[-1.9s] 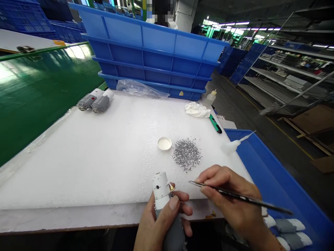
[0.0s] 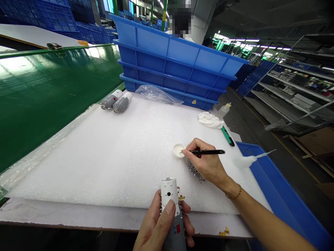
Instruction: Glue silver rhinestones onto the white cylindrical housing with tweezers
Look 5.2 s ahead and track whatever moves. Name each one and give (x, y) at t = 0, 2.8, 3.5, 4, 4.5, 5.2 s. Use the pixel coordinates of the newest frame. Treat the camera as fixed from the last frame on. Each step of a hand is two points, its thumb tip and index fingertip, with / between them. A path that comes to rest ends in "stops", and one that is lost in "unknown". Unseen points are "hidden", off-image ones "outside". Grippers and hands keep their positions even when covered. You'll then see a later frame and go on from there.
white and gray cylindrical housing: (172, 215) (185, 226) (182, 225) (182, 230) (180, 224) (177, 217)
long black tweezers: (204, 152) (238, 233) (238, 236) (243, 233) (235, 194) (245, 209)
left hand: (172, 196)/(177, 191) (188, 207)/(185, 195) (186, 207)/(186, 204) (181, 205)/(181, 195) unknown
right hand: (184, 150)/(190, 156) (202, 203)/(209, 218) (203, 202)/(208, 219) (206, 202)/(213, 213) (206, 180)/(210, 184) (208, 190)/(214, 196)

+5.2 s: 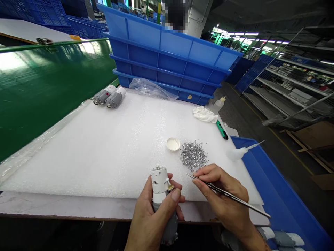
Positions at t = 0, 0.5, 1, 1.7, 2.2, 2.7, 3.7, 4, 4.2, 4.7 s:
white and gray cylindrical housing: (164, 205) (169, 197) (168, 207) (167, 210) (161, 215) (156, 214) (155, 210) (157, 210) stops
long black tweezers: (229, 195) (222, 221) (233, 224) (235, 207) (205, 149) (192, 147) (233, 213) (220, 228) (221, 229) (232, 223)
left hand: (181, 183)/(174, 179) (185, 176)/(180, 175) (179, 182)/(174, 175) (178, 183)/(175, 178) (160, 185)/(170, 186) (156, 185)/(168, 185) (168, 184)/(165, 177) (170, 183)/(168, 176) (170, 185)/(168, 177) (171, 184)/(170, 178)
right hand: (196, 180)/(200, 185) (195, 206)/(196, 211) (196, 202)/(203, 210) (194, 192)/(203, 202) (180, 148)/(188, 154) (174, 146)/(179, 150) (191, 192)/(196, 202) (187, 205)/(190, 218) (185, 205)/(188, 219) (186, 203)/(192, 212)

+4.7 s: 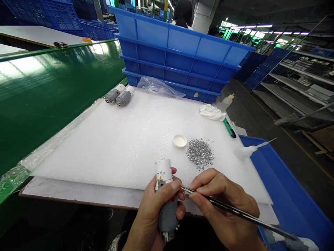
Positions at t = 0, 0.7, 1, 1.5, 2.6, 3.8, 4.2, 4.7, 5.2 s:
white and gray cylindrical housing: (166, 199) (169, 201) (172, 201) (171, 198) (165, 190) (163, 191) (162, 190) (167, 217) (169, 216)
long black tweezers: (239, 213) (238, 198) (241, 213) (236, 211) (229, 215) (231, 204) (228, 204) (238, 221) (236, 218)
left hand: (178, 176)/(177, 172) (167, 175)/(179, 175) (175, 179)/(182, 182) (178, 181)/(180, 180) (174, 179)/(169, 184) (171, 183)/(165, 188) (171, 180)/(166, 188) (168, 178)/(186, 226) (171, 178)/(185, 232)
right hand: (193, 193)/(200, 201) (201, 183)/(209, 195) (194, 184)/(202, 195) (193, 183)/(198, 194) (193, 185)/(197, 200) (190, 183)/(196, 197) (190, 184)/(196, 197) (196, 199)/(206, 206) (192, 197)/(199, 203)

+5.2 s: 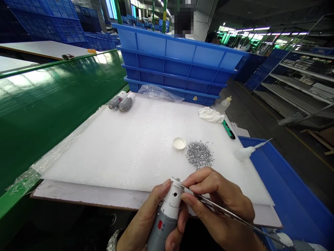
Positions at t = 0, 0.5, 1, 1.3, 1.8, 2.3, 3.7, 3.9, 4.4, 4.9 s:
white and gray cylindrical housing: (168, 214) (169, 217) (170, 216) (171, 216) (170, 214) (165, 211) (169, 199) (169, 199) (169, 200) (177, 192)
long black tweezers: (227, 213) (218, 212) (215, 214) (216, 211) (214, 208) (243, 195) (236, 194) (231, 192) (230, 190) (242, 201)
left hand: (169, 179)/(183, 229) (172, 181)/(186, 230) (174, 180)/(187, 226) (175, 180)/(188, 226) (172, 181)/(186, 223) (164, 177)/(185, 195) (184, 180)/(178, 177) (183, 180)/(177, 178) (184, 179)/(178, 179) (194, 172)/(189, 174)
right hand: (188, 195)/(193, 200) (189, 196)/(190, 203) (191, 198)/(190, 208) (189, 198)/(189, 205) (191, 198)/(192, 203) (208, 180)/(215, 184) (206, 176)/(210, 182) (205, 174)/(209, 179) (205, 173)/(208, 179) (204, 184)/(211, 190)

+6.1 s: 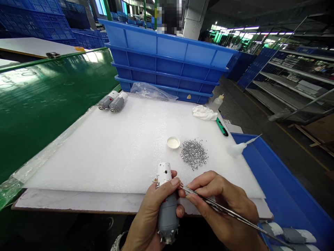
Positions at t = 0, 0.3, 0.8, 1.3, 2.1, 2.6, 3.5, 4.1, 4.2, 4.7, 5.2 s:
white and gray cylindrical housing: (166, 202) (167, 202) (163, 201) (157, 200) (155, 201) (157, 202) (163, 199) (162, 198) (162, 198) (162, 197) (157, 191)
long black tweezers: (235, 216) (232, 201) (203, 143) (183, 131) (187, 132) (223, 171) (229, 192) (228, 198) (229, 198) (227, 197) (225, 206)
left hand: (179, 177)/(179, 175) (178, 176)/(179, 174) (166, 176)/(175, 177) (162, 178)/(165, 185) (157, 177)/(161, 180) (155, 175)/(173, 178) (167, 176)/(172, 183) (168, 178)/(169, 183) (169, 177)/(169, 182) (169, 178)/(168, 181) (165, 182)/(158, 181)
right hand: (192, 196)/(198, 201) (194, 189)/(203, 197) (180, 147)/(189, 152) (174, 139)/(180, 140) (173, 135)/(181, 139) (186, 165)/(197, 177) (190, 176)/(197, 189) (186, 175)/(192, 191) (186, 175)/(192, 192) (185, 177)/(192, 191) (182, 182)/(188, 196)

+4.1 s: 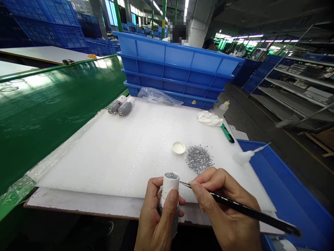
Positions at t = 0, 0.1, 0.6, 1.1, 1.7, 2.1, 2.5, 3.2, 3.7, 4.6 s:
white and gray cylindrical housing: (170, 204) (170, 204) (170, 202) (164, 196) (163, 195) (163, 193) (163, 207) (172, 222) (173, 224) (174, 221)
long black tweezers: (240, 208) (240, 208) (239, 207) (236, 216) (235, 224) (237, 223) (241, 223) (239, 227) (233, 225) (215, 229)
left hand: (177, 183)/(176, 188) (177, 183)/(177, 188) (177, 184)/(175, 186) (172, 187)/(165, 186) (170, 189)/(166, 189) (171, 186)/(167, 187) (171, 182)/(175, 191) (174, 186)/(185, 246) (174, 188)/(181, 247) (179, 187)/(183, 232)
right hand: (195, 182)/(202, 199) (195, 182)/(201, 199) (194, 184)/(201, 199) (191, 188)/(197, 204) (190, 192)/(196, 208) (190, 192)/(196, 206) (197, 198)/(209, 207) (195, 206)/(204, 216) (195, 206)/(200, 219) (191, 213)/(190, 217)

